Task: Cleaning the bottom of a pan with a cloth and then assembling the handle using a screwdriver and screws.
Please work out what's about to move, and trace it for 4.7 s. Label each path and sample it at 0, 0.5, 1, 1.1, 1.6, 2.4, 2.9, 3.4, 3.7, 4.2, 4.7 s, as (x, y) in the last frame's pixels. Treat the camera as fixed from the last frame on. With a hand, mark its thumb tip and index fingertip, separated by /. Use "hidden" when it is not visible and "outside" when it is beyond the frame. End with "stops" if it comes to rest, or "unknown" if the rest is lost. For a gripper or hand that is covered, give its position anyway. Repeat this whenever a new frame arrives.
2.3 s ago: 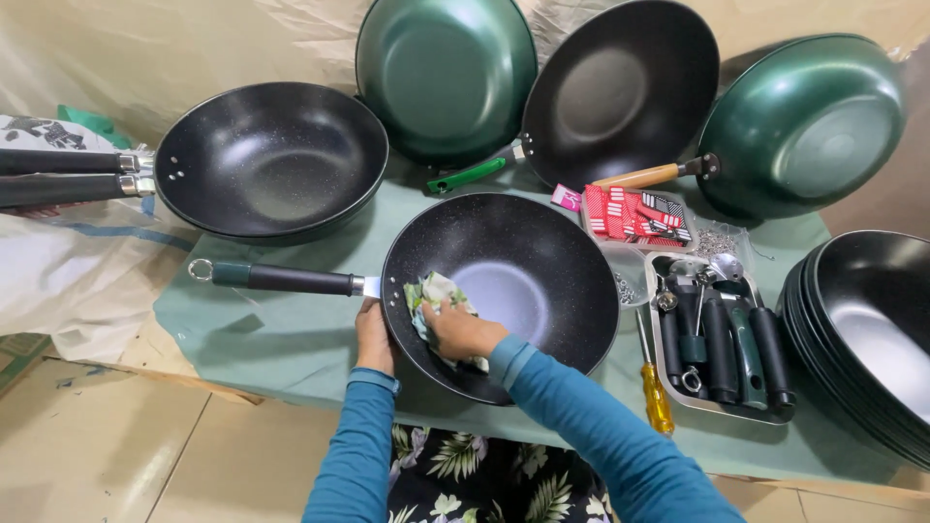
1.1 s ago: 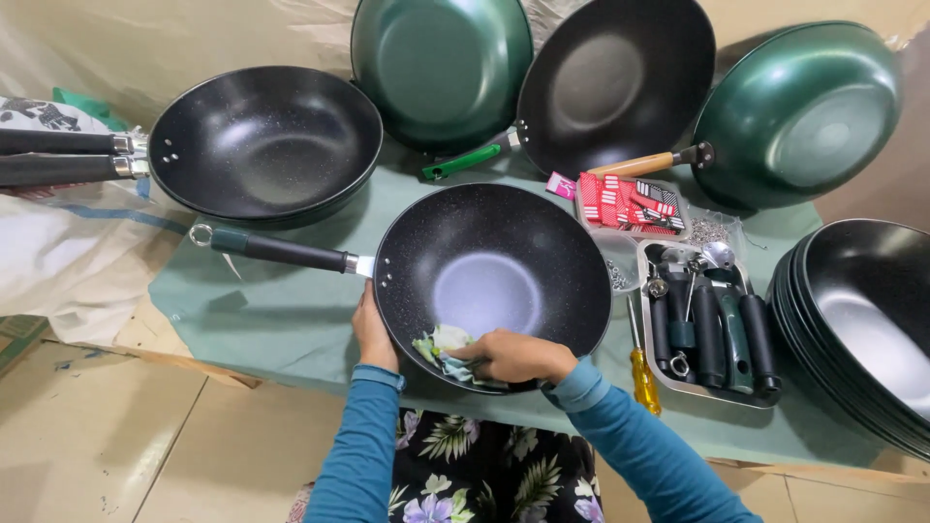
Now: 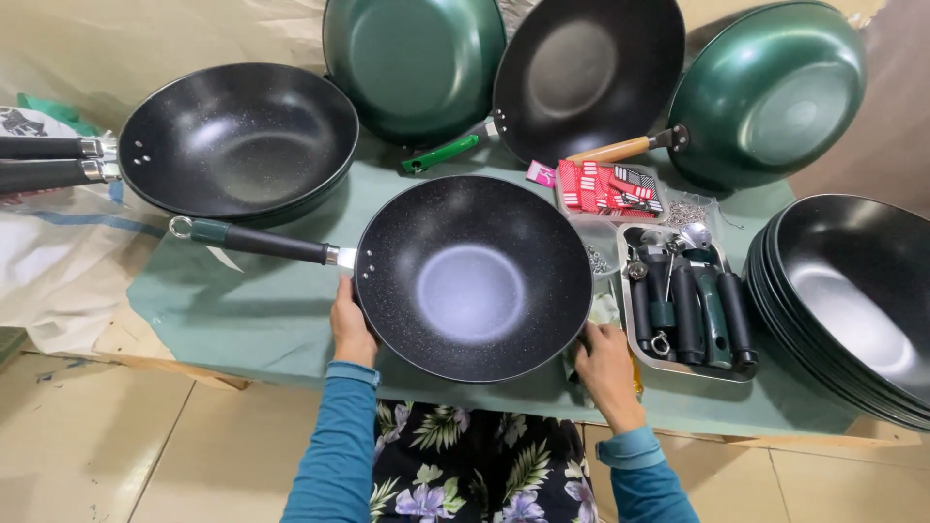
green and white floral cloth: (596, 323) (588, 350) (567, 334) stops
yellow-handled screwdriver: (635, 369) (636, 365) (638, 361) (641, 364) (655, 402) (529, 314) (438, 278) (439, 273) (438, 263) stops
left hand: (344, 275)/(358, 275) (366, 278)/(365, 281) (360, 278)/(369, 283) stops
right hand: (578, 345)/(579, 322) (597, 332)/(593, 320) (630, 392)/(626, 361) (634, 397)/(637, 372) (687, 455)/(683, 420) (554, 339)/(560, 310) (466, 292)/(470, 272) (474, 281)/(469, 263) (473, 256)/(474, 257) (484, 256)/(480, 226) (484, 256)/(482, 242)

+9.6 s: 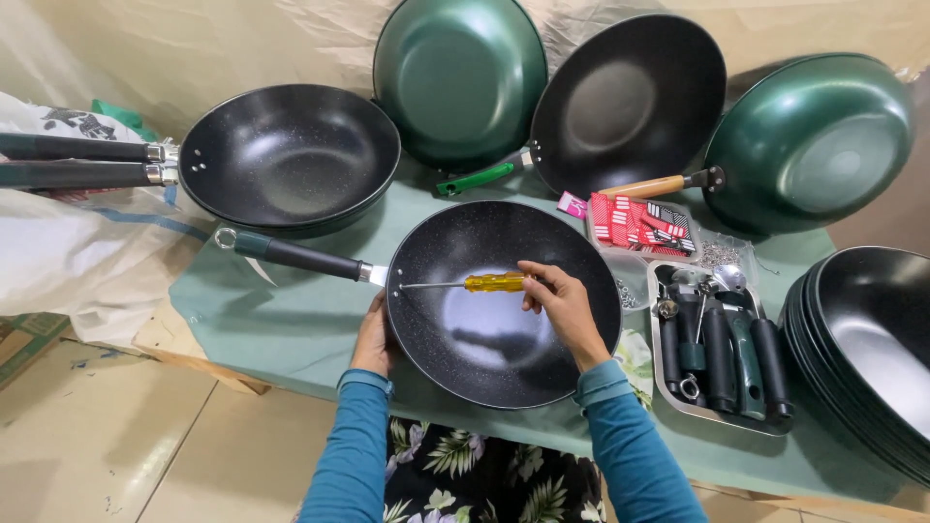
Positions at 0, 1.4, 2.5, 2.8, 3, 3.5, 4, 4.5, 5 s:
black wok with black and green handle: (503, 305) (511, 298) (511, 298) (507, 303) (507, 299) (471, 256) (345, 144) (299, 132) (296, 145)
yellow-handled screwdriver: (478, 283) (716, 422) (639, 367) (631, 357) stops
left hand: (391, 294)/(391, 288) (650, 416)/(664, 396) (400, 340)/(420, 339) (363, 295)/(360, 277) (368, 279)/(370, 272) (302, 264)/(301, 241) (287, 235)/(257, 221) (258, 196)/(216, 195) (262, 191)/(228, 196)
right hand: (525, 281)/(521, 264) (759, 485)/(769, 467) (635, 408)/(644, 387) (594, 366)/(600, 352) (583, 369)/(583, 347) (562, 333)/(561, 298) (433, 198)/(442, 173) (375, 159)/(410, 134) (378, 209)/(357, 158)

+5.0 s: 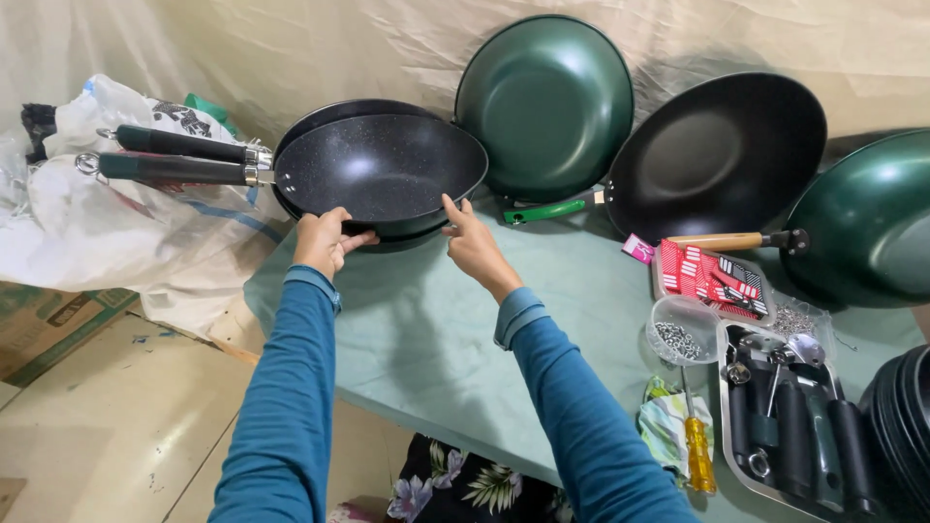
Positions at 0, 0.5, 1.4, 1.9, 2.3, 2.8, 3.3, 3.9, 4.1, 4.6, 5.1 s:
handleless wok, green outside and black inside: outside outside outside outside outside outside outside (859, 363) (748, 336) (591, 310) (502, 357)
left hand: (348, 211)/(313, 210) (340, 221)/(293, 205) (562, 283)/(571, 273) (872, 454)/(887, 435) outside outside (865, 407)/(865, 379) (624, 424)/(632, 405) (616, 437)/(621, 420) (645, 461)/(640, 430) (527, 462)/(529, 471)
right hand: (459, 245)/(445, 193) (461, 265)/(437, 216) (625, 324)/(623, 284) outside outside outside outside outside (837, 322)/(869, 263) (555, 319)/(526, 272) (453, 384)/(441, 361)

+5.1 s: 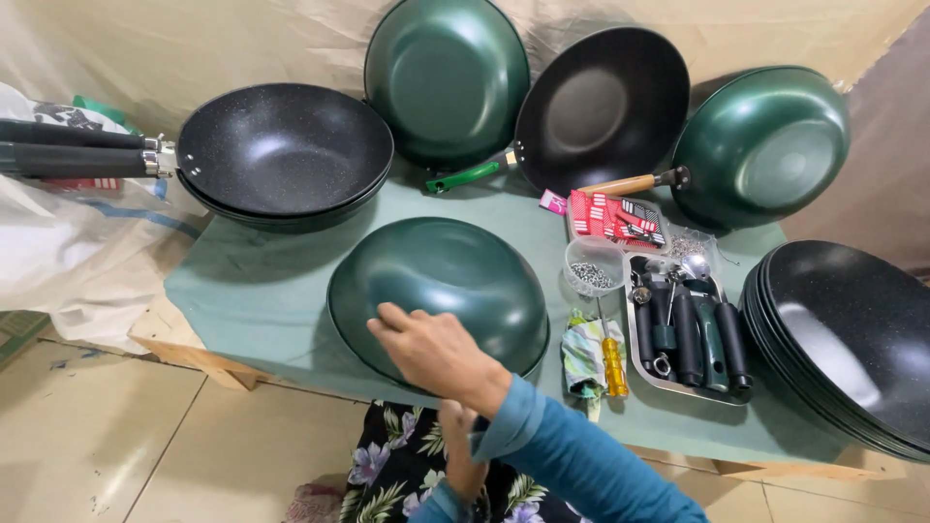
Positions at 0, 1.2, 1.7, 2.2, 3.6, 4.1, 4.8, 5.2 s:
green and white floral cloth: (584, 359) (584, 359) (584, 359) (593, 338) (505, 358) (471, 369) (481, 361) (481, 361)
handleless wok, green outside and black inside: (439, 302) (462, 278) (467, 268) (473, 272) (471, 253) (472, 269) (482, 268) (482, 268)
left hand: (481, 404)/(483, 412) (388, 323)/(385, 314) (409, 331)/(394, 318) (411, 329)/(399, 314) (406, 295)/(400, 283) (412, 325)/(405, 312) (472, 314)/(450, 284) (620, 308)/(629, 293)
right hand: (397, 335)/(382, 315) (551, 328)/(530, 316) (520, 340)/(509, 332) (567, 366)/(586, 336) (507, 355)/(514, 342) (470, 361)/(482, 360) (579, 346)/(579, 337) (646, 305)/(648, 280)

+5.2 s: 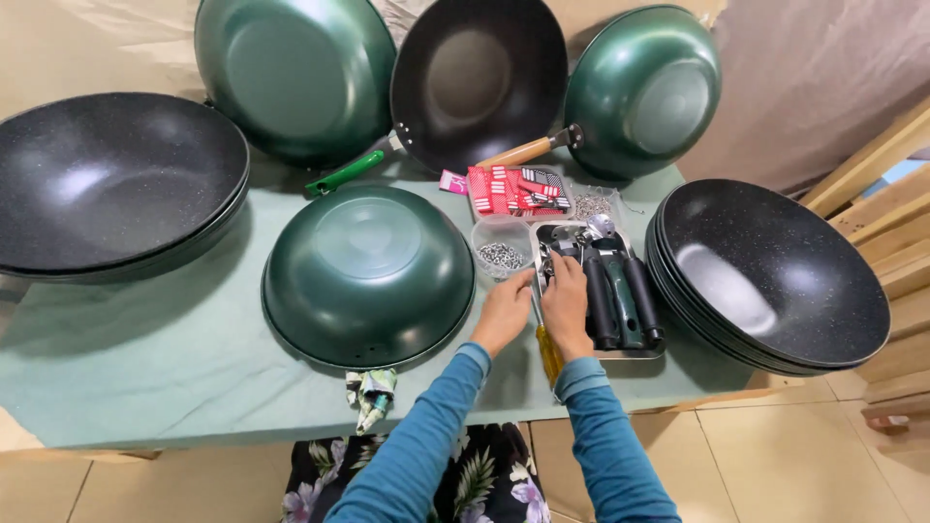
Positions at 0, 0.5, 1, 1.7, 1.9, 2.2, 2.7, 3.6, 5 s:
shiny metal handle bracket: (546, 261) (556, 256) (496, 249) (363, 250) (358, 249) (359, 256) stops
left hand: (525, 289)/(532, 270) (548, 281)/(550, 255) (469, 271)/(479, 249) (368, 259)/(375, 248) (368, 256)/(374, 244) (448, 256)/(459, 244) (491, 275)/(492, 270) (481, 272)/(483, 273) (352, 316)/(355, 295)
right hand: (553, 278)/(550, 252) (550, 270)/(548, 261) (518, 266)/(517, 250) (386, 260)/(385, 250) (413, 259)/(407, 248) (501, 251)/(495, 245) (492, 262)/(496, 262) (497, 265)/(493, 261) (379, 261)/(393, 247)

